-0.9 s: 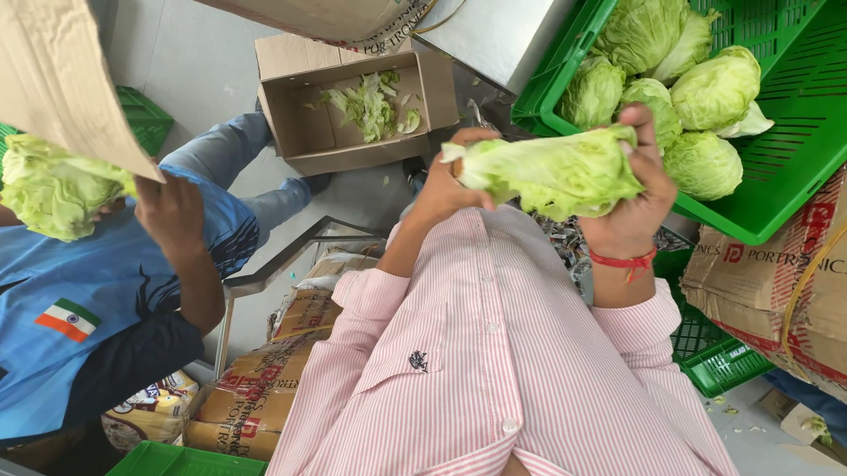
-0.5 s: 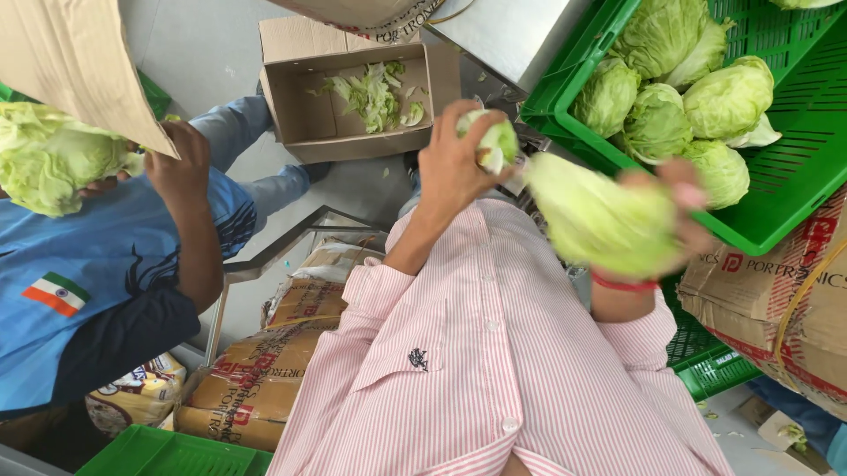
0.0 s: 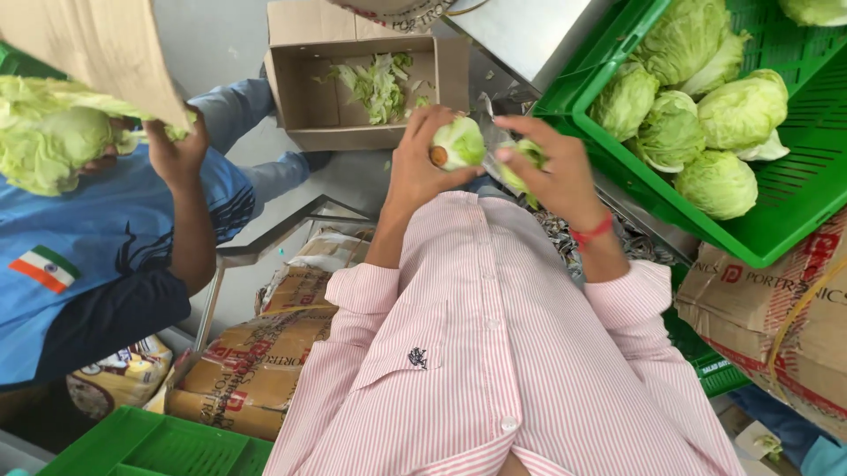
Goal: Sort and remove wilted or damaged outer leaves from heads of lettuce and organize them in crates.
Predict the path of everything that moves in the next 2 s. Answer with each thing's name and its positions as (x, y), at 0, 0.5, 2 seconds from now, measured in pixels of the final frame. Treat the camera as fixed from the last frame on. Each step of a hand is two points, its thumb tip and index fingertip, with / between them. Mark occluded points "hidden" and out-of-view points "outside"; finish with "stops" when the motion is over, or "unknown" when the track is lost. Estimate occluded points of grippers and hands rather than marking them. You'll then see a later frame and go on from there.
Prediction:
small lettuce head: (458, 143) (435, 138) (594, 145)
large outer lettuce leaf: (524, 169) (481, 222) hidden
left hand: (475, 166)/(449, 115) (453, 162)/(436, 115) (506, 121)/(521, 123)
right hand: (509, 152)/(501, 131) (467, 197)/(471, 196) (565, 183)/(641, 134)

